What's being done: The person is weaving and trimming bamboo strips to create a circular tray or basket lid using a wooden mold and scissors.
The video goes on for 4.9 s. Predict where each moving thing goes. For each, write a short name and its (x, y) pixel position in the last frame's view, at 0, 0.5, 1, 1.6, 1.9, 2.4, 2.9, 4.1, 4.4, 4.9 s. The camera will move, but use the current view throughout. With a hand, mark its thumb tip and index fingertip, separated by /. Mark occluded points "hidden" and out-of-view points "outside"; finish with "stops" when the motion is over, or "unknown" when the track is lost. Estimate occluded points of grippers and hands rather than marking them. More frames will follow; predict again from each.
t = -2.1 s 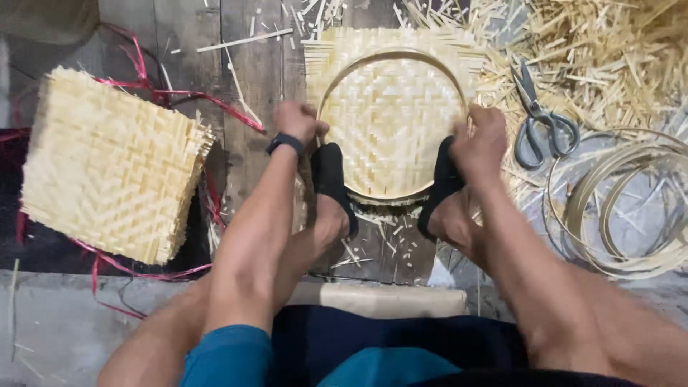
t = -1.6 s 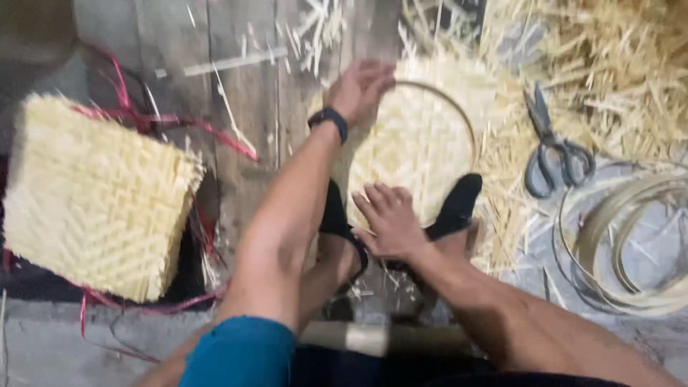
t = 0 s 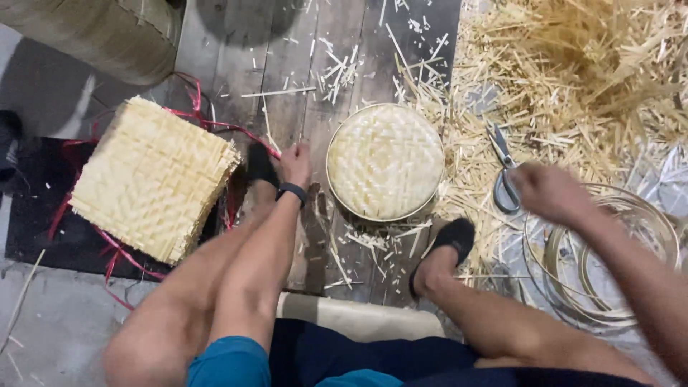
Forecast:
metal scissors: (505, 170) (505, 170) (505, 170) (497, 190) (485, 222) (456, 190) (453, 176) (451, 180) (456, 171) (445, 166)
woven bamboo mat: (385, 161) (369, 163) (381, 189) (380, 199) (383, 200) (380, 190) stops
bamboo hoop: (385, 162) (369, 163) (382, 187) (380, 197) (384, 198) (380, 188) (388, 185) (388, 188) stops
left hand: (303, 142)/(302, 153) (300, 149)/(311, 147) (327, 167)/(328, 164) (370, 151)/(361, 134) (371, 154)/(363, 142) (402, 160)/(350, 159) (414, 175)/(369, 150) (413, 210)/(404, 161) (414, 214)/(406, 164) (388, 229)/(410, 188)
right hand: (509, 176)/(516, 178) (438, 153)/(433, 154) (448, 177)/(431, 177) (486, 223)/(508, 206) (469, 225)/(485, 240) (452, 206)/(466, 198) (445, 189)/(467, 178) (446, 198)/(468, 189) (449, 186)/(471, 177) (445, 181)/(467, 180)

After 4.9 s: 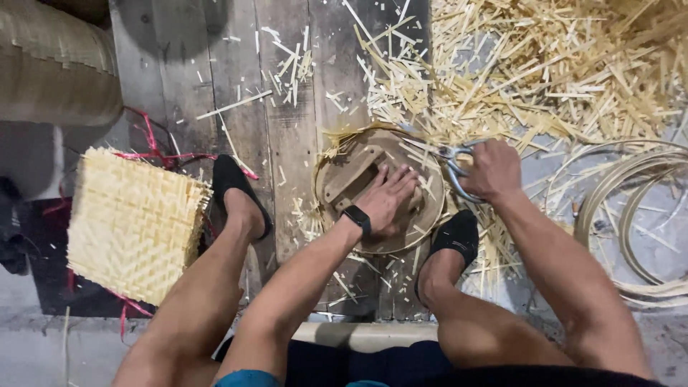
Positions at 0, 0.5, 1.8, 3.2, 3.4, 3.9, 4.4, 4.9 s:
metal scissors: (448, 157) (451, 176) (448, 158) (458, 171) (449, 174) (517, 155) (513, 151) (513, 151)
left hand: (391, 231)/(411, 184) (422, 195)/(375, 173) (390, 239)/(392, 190) (397, 233)/(408, 182) (390, 242)/(415, 195) (389, 178)/(394, 171) (400, 141)/(395, 137) (322, 173)/(321, 173)
right hand: (454, 168)/(482, 163) (456, 191)/(480, 186) (446, 173)/(477, 151) (466, 176)/(480, 171) (447, 173)/(471, 156) (508, 178)/(556, 166) (429, 196)/(436, 198) (436, 211)/(441, 210)

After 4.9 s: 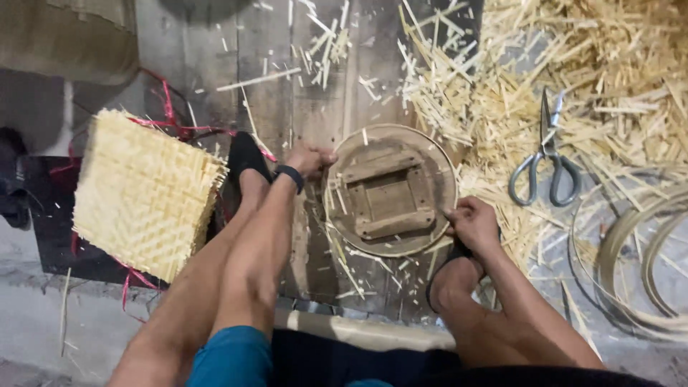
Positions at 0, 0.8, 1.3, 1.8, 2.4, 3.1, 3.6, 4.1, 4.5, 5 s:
round wooden mold: (390, 191) (402, 180) (393, 178) (392, 191) (449, 215) (419, 176) (385, 156) stops
woven bamboo mat: (390, 191) (402, 180) (393, 178) (391, 192) (373, 61) hidden hidden hidden hidden hidden
bamboo hoop: (390, 191) (402, 180) (393, 178) (391, 192) (373, 61) hidden hidden hidden hidden hidden
woven bamboo mat: hidden hidden hidden hidden hidden hidden (143, 167) (378, 173) (404, 156) (550, 119)
woven bamboo mat: (148, 193) (148, 193) (148, 193) (148, 193) (148, 193) (138, 193) (158, 145) (262, 107) (300, 56) (154, 55)
woven bamboo mat: hidden hidden hidden hidden hidden hidden (136, 198) (119, 180) stops
left hand: (334, 157)/(333, 156) (343, 157)/(338, 157) (366, 232)/(357, 234) (330, 208)/(340, 205) (345, 131)/(359, 128) (185, 226)/(169, 225) (154, 156)/(157, 153) (375, 253)/(382, 245) (273, 159)/(266, 107) (125, 47)/(120, 41)
right hand: (448, 208)/(452, 207) (452, 211)/(455, 213) (445, 206)/(450, 206) (374, 236)/(388, 208) (510, 245)/(487, 227) (503, 179)/(479, 162) (424, 210)/(415, 227) (458, 167)/(446, 163) (455, 178)/(469, 170) (547, 195)/(565, 179)

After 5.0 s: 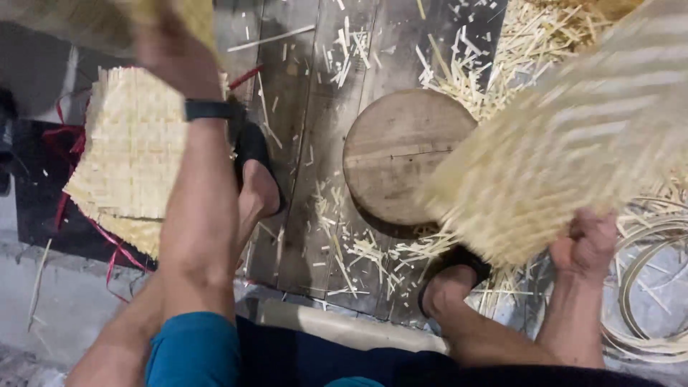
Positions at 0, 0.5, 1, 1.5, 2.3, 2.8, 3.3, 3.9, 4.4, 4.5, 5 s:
woven bamboo mat: (570, 140) (423, 154) (416, 150) (446, 144) (387, 135) (404, 159) stops
woven bamboo mat: (177, 27) (156, 138) stops
bamboo hoop: hidden hidden hidden hidden (674, 271) outside (493, 180) (414, 150) (405, 152) (403, 157) (410, 158)
left hand: (166, 14)/(160, 7) (257, 140)/(213, 122) (344, 149)/(331, 149) (367, 167)/(372, 157) (337, 140)/(314, 121) (415, 135)/(395, 92) (367, 128)/(384, 139) (308, 130)/(320, 131) (329, 149)/(325, 140) (329, 152)/(327, 143) (329, 140)/(325, 138)
right hand: (567, 212)/(587, 198) (475, 176)/(492, 176) (399, 196)/(409, 159) (400, 196)/(404, 162) (560, 279)/(576, 278) outside (669, 190)/(657, 147) (497, 183)/(509, 165) (476, 173)/(486, 161) (476, 170)/(485, 165) (487, 172)/(489, 172)

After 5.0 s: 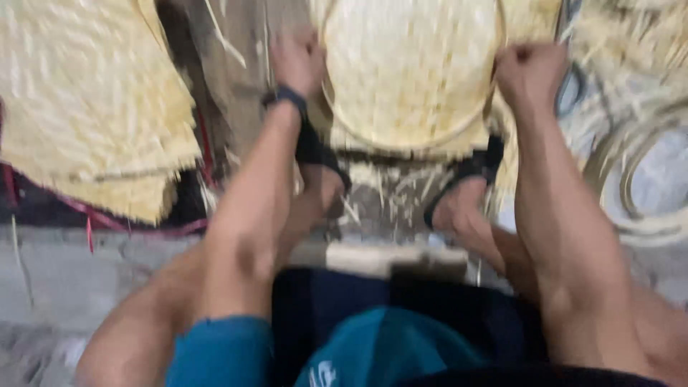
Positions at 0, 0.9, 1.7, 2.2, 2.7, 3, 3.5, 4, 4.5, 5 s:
metal scissors: (568, 75) (568, 75) (568, 75) (568, 75) (568, 75) (568, 75) (568, 75) (568, 75) (568, 75) (543, 84)
woven bamboo mat: (414, 59) (414, 59) (403, 58) (409, 76) (405, 63) (405, 91) (388, 81) (388, 81) (413, 62) (423, 94)
bamboo hoop: (413, 56) (412, 50) (408, 70) (411, 75) (405, 65) (405, 92) (388, 82) (388, 82) (414, 53) (424, 92)
left hand: (319, 40)/(313, 38) (326, 49)/(321, 46) outside outside/(401, 13) (409, 6)/(399, 16) outside/(382, 5) (311, 2)/(307, 23) (313, 40)/(312, 59) (297, 23)/(313, 15) (362, 38)/(324, 27)
right hand: (505, 59)/(505, 60) (494, 58)/(497, 62) (359, 163)/(377, 105) outside (466, 27)/(465, 31) (474, 14)/(465, 29) (513, 14)/(525, 11) (513, 123)/(518, 118) (495, 104)/(504, 92) (520, 105)/(534, 99)

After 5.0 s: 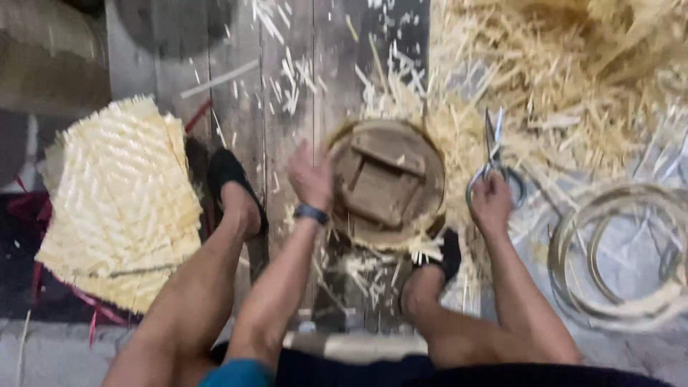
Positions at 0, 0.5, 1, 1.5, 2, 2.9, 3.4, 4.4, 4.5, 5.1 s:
round wooden mold: (386, 181) (374, 179) (373, 181) (373, 185) (377, 186) (370, 188) (371, 187) (374, 193) (376, 187) (365, 183)
metal scissors: (495, 164) (491, 196) (444, 176) (444, 167) (445, 161) (438, 161) (434, 161) (430, 158) (434, 151) (441, 157)
woven bamboo mat: (386, 183) (374, 179) (373, 181) (373, 185) (377, 186) (370, 188) (371, 188) (374, 193) (376, 188) (365, 183)
bamboo hoop: (386, 181) (374, 179) (373, 181) (373, 185) (377, 186) (370, 188) (371, 187) (374, 193) (376, 187) (365, 183)
left hand: (327, 148)/(302, 141) (417, 184)/(388, 143) (412, 196)/(391, 148) (410, 202)/(395, 153) (402, 220)/(410, 169) (416, 208)/(381, 169) (413, 218)/(382, 176) (372, 245)/(391, 201) (369, 235)/(391, 201) (393, 209)/(381, 154)
right hand: (476, 184)/(490, 177) (473, 217)/(485, 214) (450, 194)/(469, 180) (447, 180)/(471, 169) (455, 174)/(468, 162) (445, 178)/(467, 166) (451, 179)/(466, 169) (442, 169)/(464, 171) (454, 164)/(468, 161) (452, 171)/(468, 165)

